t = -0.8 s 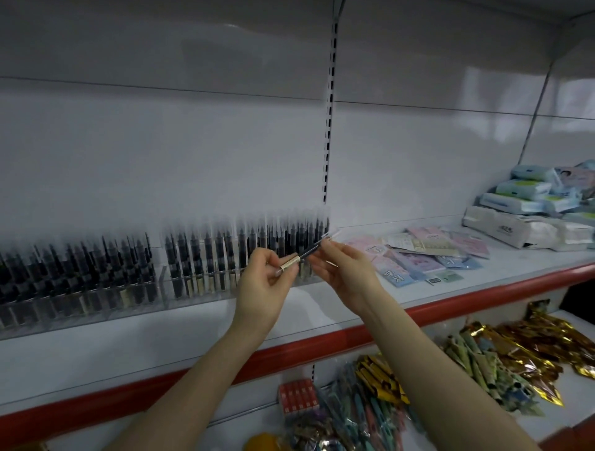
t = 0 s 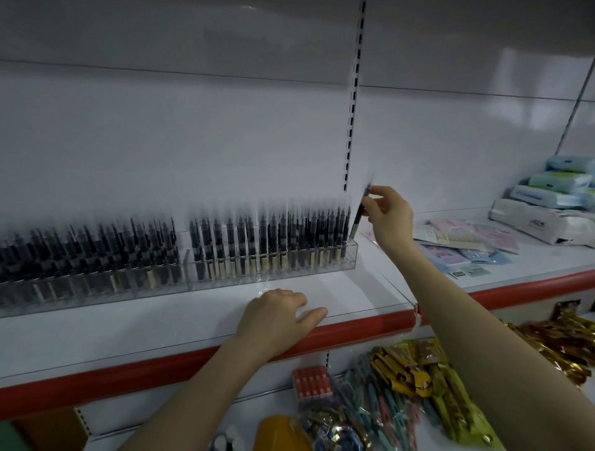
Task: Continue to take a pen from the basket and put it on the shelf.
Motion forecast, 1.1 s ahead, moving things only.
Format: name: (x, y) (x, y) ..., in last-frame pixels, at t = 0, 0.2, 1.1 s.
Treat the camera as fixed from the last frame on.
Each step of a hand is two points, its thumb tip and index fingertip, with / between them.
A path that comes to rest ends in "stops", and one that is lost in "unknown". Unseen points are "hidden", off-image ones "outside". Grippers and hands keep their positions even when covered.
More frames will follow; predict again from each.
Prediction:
black pen with cream end: (361, 211) (354, 215) (349, 232)
right hand: (369, 197)/(366, 189) (361, 203)/(357, 196) (352, 221)/(353, 217)

